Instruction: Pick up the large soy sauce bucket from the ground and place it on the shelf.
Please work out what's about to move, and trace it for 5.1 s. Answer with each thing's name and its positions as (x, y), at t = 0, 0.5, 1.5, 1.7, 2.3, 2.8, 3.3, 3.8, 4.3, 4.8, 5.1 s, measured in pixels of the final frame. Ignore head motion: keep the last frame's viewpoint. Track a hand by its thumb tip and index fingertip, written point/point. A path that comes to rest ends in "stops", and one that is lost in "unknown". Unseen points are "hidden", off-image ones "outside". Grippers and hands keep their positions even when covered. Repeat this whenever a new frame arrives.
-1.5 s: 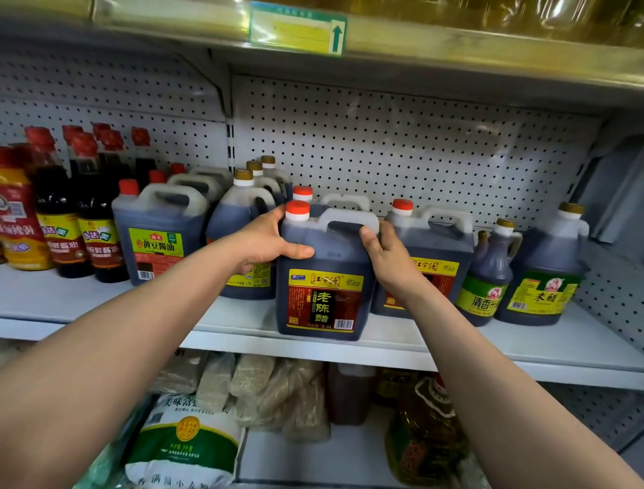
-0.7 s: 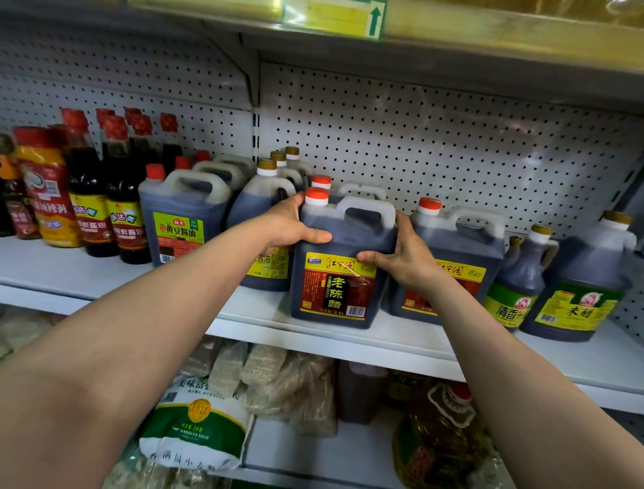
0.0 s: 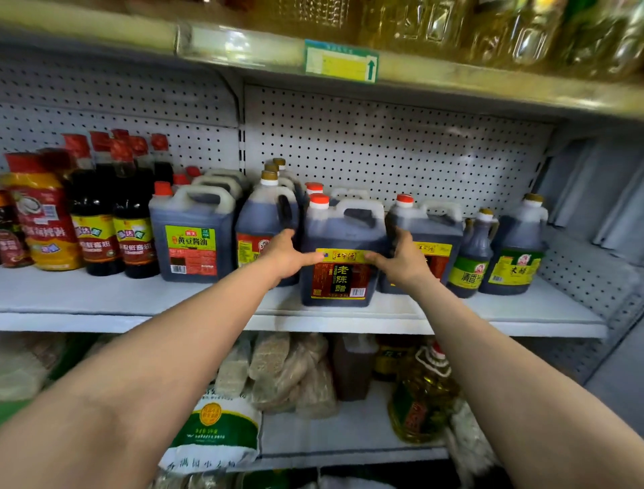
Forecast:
large dark jug with red cap: hidden hidden outside outside outside outside outside outside (310, 318) (355, 275) (351, 263)
left hand: (324, 257)/(292, 232) (252, 360)/(245, 326) outside outside outside outside outside outside (294, 324)/(286, 269) (343, 266)/(329, 220) (335, 253)/(322, 212)
right hand: (363, 256)/(394, 233) (300, 366)/(322, 332) outside outside outside outside outside outside (335, 266)/(366, 281) (376, 220)/(384, 233) (367, 212)/(378, 226)

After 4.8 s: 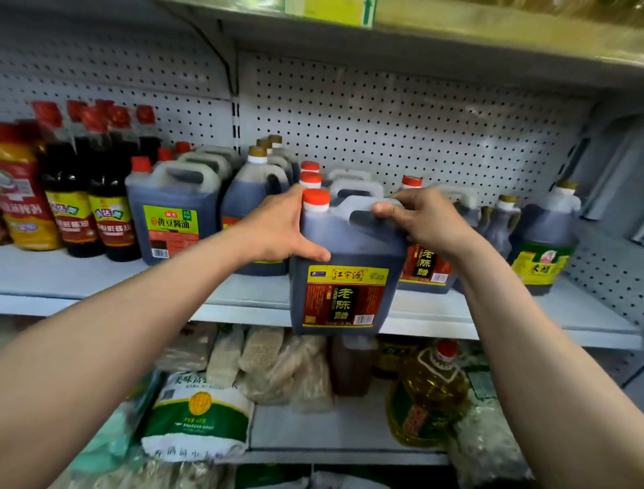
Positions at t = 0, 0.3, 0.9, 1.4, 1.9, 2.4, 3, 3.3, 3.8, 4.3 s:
large dark jug with red cap: (347, 192) (347, 192) (347, 192) (345, 177) (338, 176) (333, 167) stops
large dark jug with red cap: (344, 266) (341, 252) (340, 257) (338, 257) (337, 255) (333, 236) (331, 223) stops
large dark jug with red cap: (337, 174) (337, 174) (337, 174) (333, 168) (334, 168) (334, 162) (334, 158) stops
left hand: (330, 256)/(318, 202) (324, 241)/(313, 193) (324, 260)/(328, 167) (323, 267)/(340, 174) (322, 260)/(338, 176) (323, 243)/(337, 166) (322, 231)/(332, 162) (321, 229)/(333, 159) (289, 262)/(290, 212) (181, 451)/(201, 395)
right hand: (372, 203)/(383, 219) (364, 194)/(377, 211) (353, 261)/(366, 183) (349, 272)/(366, 182) (348, 264)/(361, 183) (345, 248)/(356, 174) (344, 234)/(352, 168) (342, 233)/(353, 163) (337, 275)/(348, 223) (216, 472)/(248, 405)

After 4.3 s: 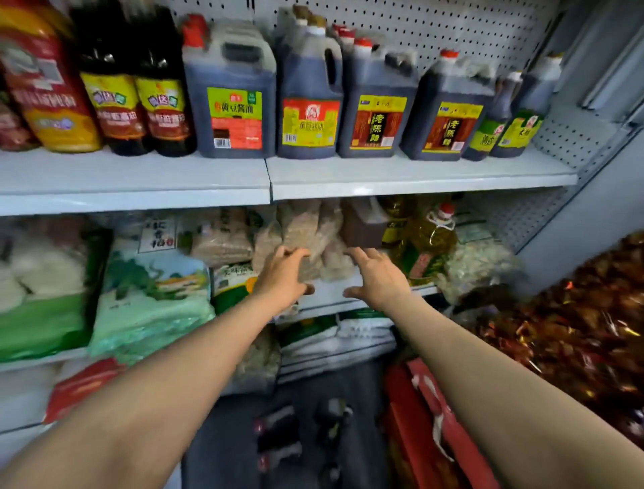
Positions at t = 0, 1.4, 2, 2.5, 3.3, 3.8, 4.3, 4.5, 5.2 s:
large dark jug with white spout: (280, 454) (280, 457) (279, 455) (276, 469) (274, 462) stops
small red cap: (264, 462) (263, 463) (263, 459) (213, 424) hidden hidden hidden hidden hidden
left hand: (310, 288)/(308, 253) (266, 474)/(258, 452) (263, 471)/(259, 449) (258, 469)/(259, 456) (258, 473)/(258, 457) (259, 475)/(258, 458) (258, 474)/(258, 458) (258, 474)/(258, 458) (257, 468)/(257, 454)
right hand: (343, 293)/(348, 252) (290, 460)/(290, 446) (288, 456)/(290, 447) (284, 459)/(287, 447) (284, 462)/(285, 450) (287, 464)/(289, 450) (287, 464)/(288, 450) (286, 462)/(287, 449) (283, 456)/(285, 441)

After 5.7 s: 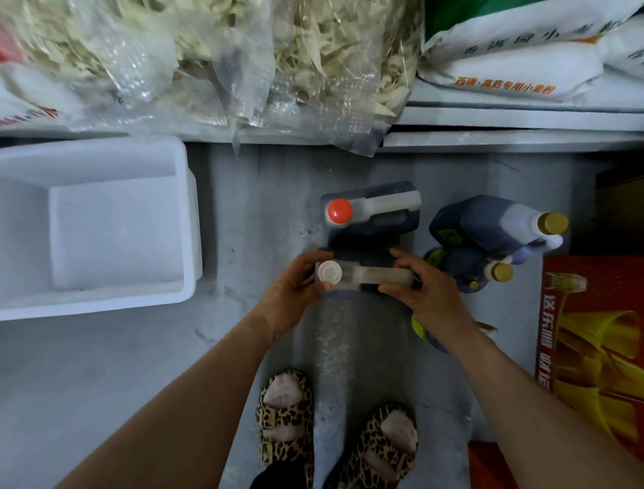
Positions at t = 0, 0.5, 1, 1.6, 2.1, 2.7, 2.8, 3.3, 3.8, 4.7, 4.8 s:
large dark jug with white spout: (362, 277) (353, 301) hidden hidden hidden hidden hidden hidden hidden hidden hidden
left hand: (326, 286)/(329, 260) (311, 296)/(315, 270) (355, 328)/(366, 256) unknown
right hand: (380, 286)/(389, 264) (368, 302)/(383, 285) (570, 381)/(577, 338) unknown

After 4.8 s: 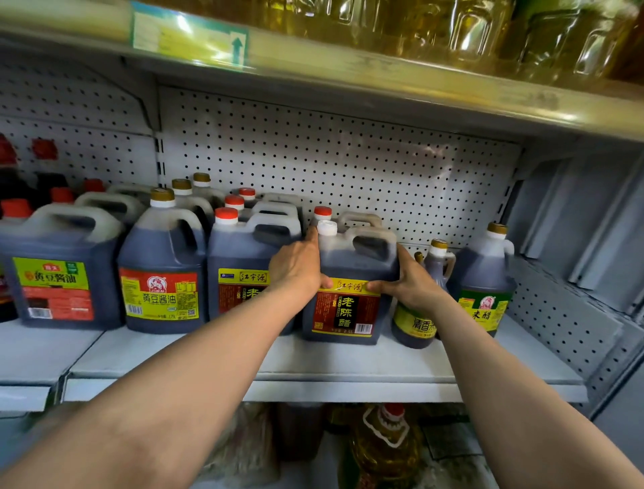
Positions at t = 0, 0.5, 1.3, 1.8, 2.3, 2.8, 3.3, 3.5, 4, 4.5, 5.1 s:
large dark jug with white spout: (349, 285) (337, 286) (134, 352) hidden hidden hidden hidden hidden hidden hidden hidden
left hand: (331, 282)/(309, 225) (317, 283)/(300, 236) outside outside outside outside outside outside outside outside outside
right hand: (367, 285)/(385, 244) (366, 296)/(394, 273) outside outside outside outside outside outside outside outside outside

